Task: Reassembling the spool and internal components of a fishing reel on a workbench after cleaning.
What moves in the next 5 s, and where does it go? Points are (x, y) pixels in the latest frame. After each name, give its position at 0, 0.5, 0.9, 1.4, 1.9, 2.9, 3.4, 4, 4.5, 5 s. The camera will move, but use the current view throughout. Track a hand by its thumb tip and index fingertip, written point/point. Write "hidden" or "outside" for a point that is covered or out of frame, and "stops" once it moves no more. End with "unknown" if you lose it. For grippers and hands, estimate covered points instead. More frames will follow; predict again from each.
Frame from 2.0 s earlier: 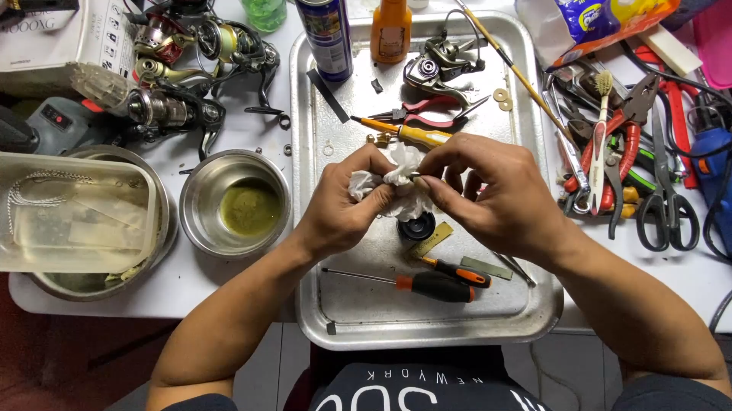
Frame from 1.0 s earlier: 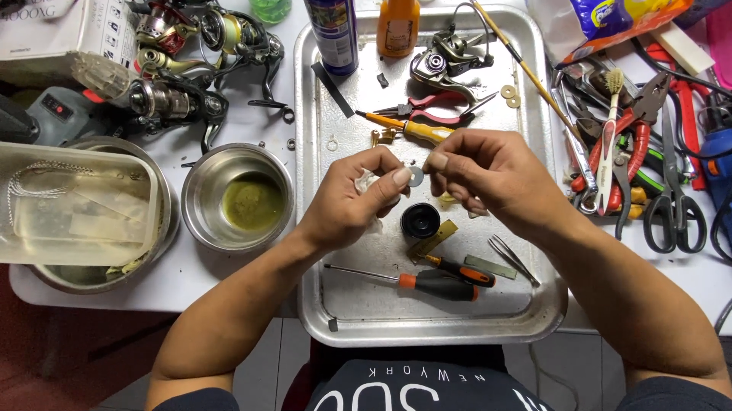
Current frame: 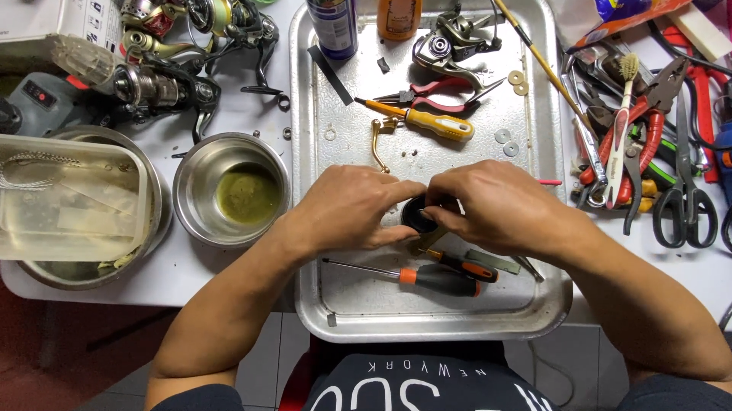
crumpled white tissue: hidden hidden hidden hidden hidden (418, 198) (423, 221) (411, 215) (424, 209) (393, 144)
left hand: (413, 234)/(422, 189) (413, 232)/(418, 192) (412, 233)/(417, 193) (414, 235)/(415, 197) (415, 235)/(413, 199) (406, 216)/(436, 190) (418, 238)/(421, 210) (423, 231)/(419, 213) (426, 213)/(412, 204) (378, 155)/(378, 157)
right hand: (434, 212)/(437, 213) (435, 213)/(435, 213) (435, 215)/(437, 212) (438, 257)/(445, 250) (445, 260)/(443, 241) (487, 180)/(494, 173) (462, 254)/(452, 236) (457, 251)/(444, 230) (456, 246)/(447, 227) (478, 198)/(481, 190)

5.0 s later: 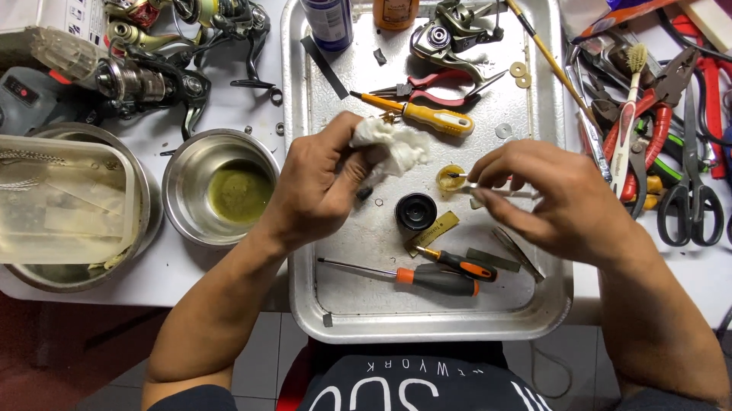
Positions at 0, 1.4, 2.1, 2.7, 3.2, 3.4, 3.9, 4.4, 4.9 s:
crumpled white tissue: (390, 144) (381, 167) (412, 173) (416, 213) (366, 189) (362, 182) (367, 179) (390, 184) (411, 175)
tan felt drag washer: (518, 70) (518, 70) (518, 70) (518, 70) (516, 70) (507, 84) (477, 125) (437, 180) (437, 175)
left hand: (375, 155)/(375, 157) (384, 189)/(384, 148) (411, 192)/(421, 178) (419, 229)/(424, 200) (378, 197)/(377, 176) (374, 189)/(366, 152) (374, 193)/(392, 159) (403, 191)/(399, 165) (407, 191)/(422, 149)
right hand: (479, 199)/(482, 190) (419, 214)/(431, 206) (430, 216)/(437, 180) (435, 216)/(438, 219) (515, 75)/(534, 92) (550, 58)/(545, 98) (524, 54)/(547, 89) (450, 179)/(441, 175) (447, 171)/(443, 164)

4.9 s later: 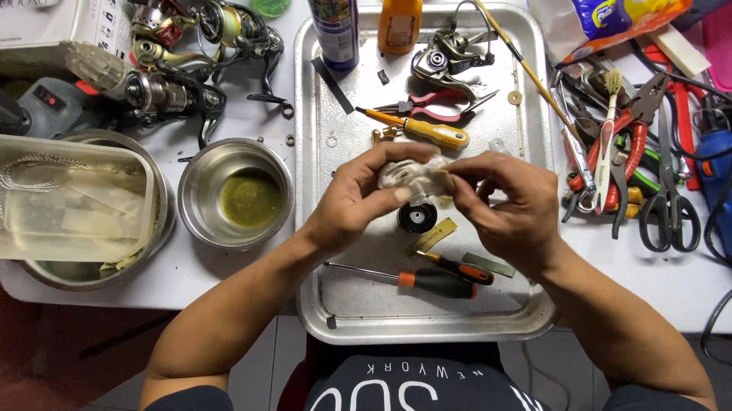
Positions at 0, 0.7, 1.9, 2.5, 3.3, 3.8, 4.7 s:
crumpled white tissue: (415, 178) (403, 194) (413, 196) (416, 202) (419, 196) (418, 197) (415, 176)
left hand: (412, 193)/(425, 156) (416, 194)/(414, 164) (417, 196)/(423, 190) (424, 200)/(426, 191) (419, 204)/(418, 185) (420, 204)/(418, 184) (413, 178)/(409, 167)
right hand: (447, 175)/(444, 169) (433, 214)/(436, 168) (436, 200)/(436, 185) (446, 189)/(444, 184) (488, 168)/(492, 150) (630, 110)/(608, 123) (723, 71)/(709, 83)

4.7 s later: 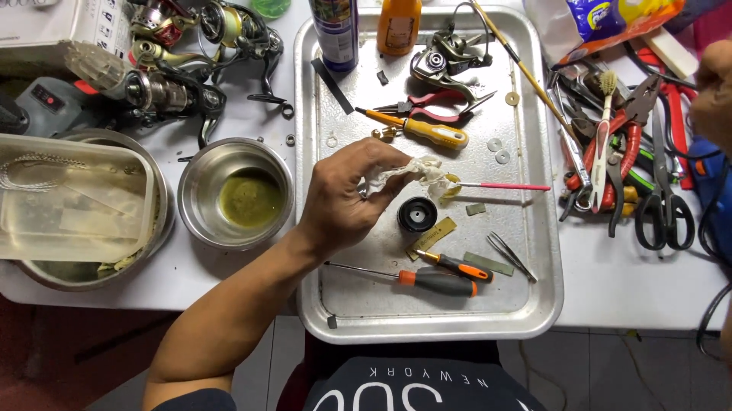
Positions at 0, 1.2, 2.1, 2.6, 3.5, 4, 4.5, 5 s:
crumpled white tissue: (414, 176) (422, 191) (389, 207) (385, 205) hidden hidden (379, 187) (375, 174)
tan felt drag washer: hidden (456, 177) (427, 197) (418, 201) (418, 211) stops
left hand: (412, 178)/(408, 167) (415, 195)/(413, 186) (421, 200)/(428, 203) (414, 198)/(413, 202) (404, 232)/(410, 193) (412, 235)/(414, 188) (412, 188)/(398, 173) (376, 182)/(395, 143)
right hand: (711, 75)/(698, 86) (462, 177)/(469, 167) (433, 196)/(425, 204) (426, 199)/(423, 192) (430, 233)/(426, 222) (531, 125)/(520, 116) (497, 147)/(514, 126) (506, 147)/(519, 124)

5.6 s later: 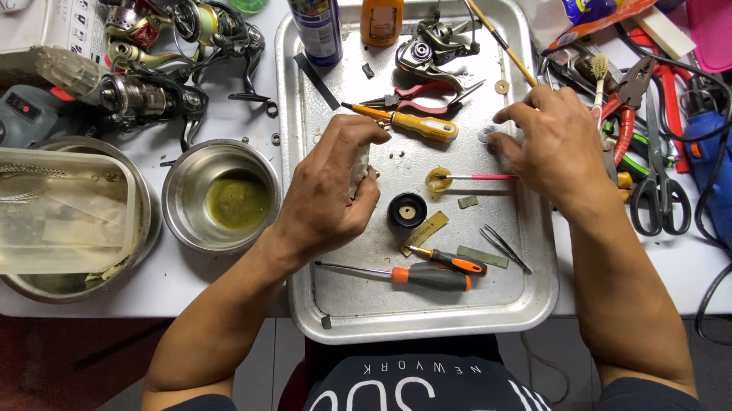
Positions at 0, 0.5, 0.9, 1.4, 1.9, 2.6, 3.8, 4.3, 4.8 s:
crumpled white tissue: (360, 170) (360, 156) (369, 161) (373, 146) (396, 160) stops
left hand: (362, 179)/(384, 136) (367, 171)/(369, 128) (375, 167)/(370, 151) (373, 164)/(379, 147) (382, 159)/(374, 151) (385, 159)/(379, 156) stops
right hand: (492, 141)/(506, 115) (486, 140)/(505, 123) (484, 139)/(503, 123) (484, 141)/(501, 129) (492, 124)/(504, 122) (486, 131)/(488, 122) (495, 154)/(512, 131) stops

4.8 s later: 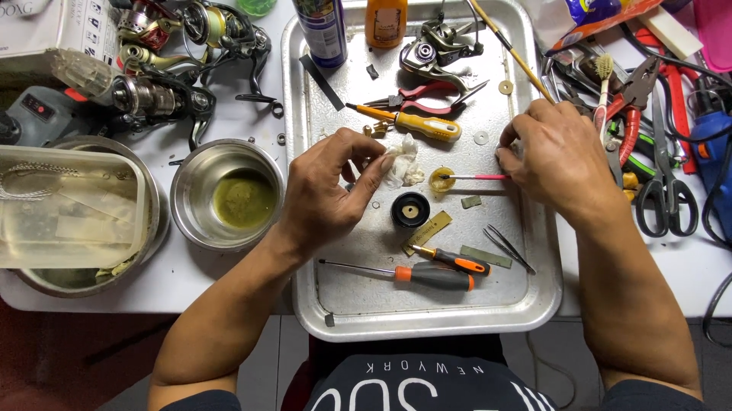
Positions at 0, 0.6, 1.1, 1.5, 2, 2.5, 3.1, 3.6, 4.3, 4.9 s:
crumpled white tissue: (401, 162) (402, 163) (402, 163) (403, 164) (405, 164) (415, 184) (421, 180) (421, 179) (380, 156) (405, 173)
silver metal drag washer: (501, 153) (504, 147) (501, 145) (501, 145) (490, 142) (444, 185) (431, 176) hidden hidden hidden
left hand: (388, 161)/(379, 158) (389, 160)/(379, 161) (389, 161)/(379, 161) (389, 162)/(382, 162) (391, 161)/(381, 162) (404, 174)/(409, 152) (410, 180)/(405, 177) (419, 197)/(404, 166) (381, 160)/(374, 171) (405, 186)/(393, 182)
right hand: (498, 154)/(516, 134) (506, 154)/(519, 128) (501, 156)/(510, 128) (502, 151)/(510, 130) (496, 153)/(502, 146) (452, 180)/(450, 188) (437, 176)/(438, 173) (435, 187)/(425, 184) (534, 109)/(530, 108) (465, 179)/(463, 170)

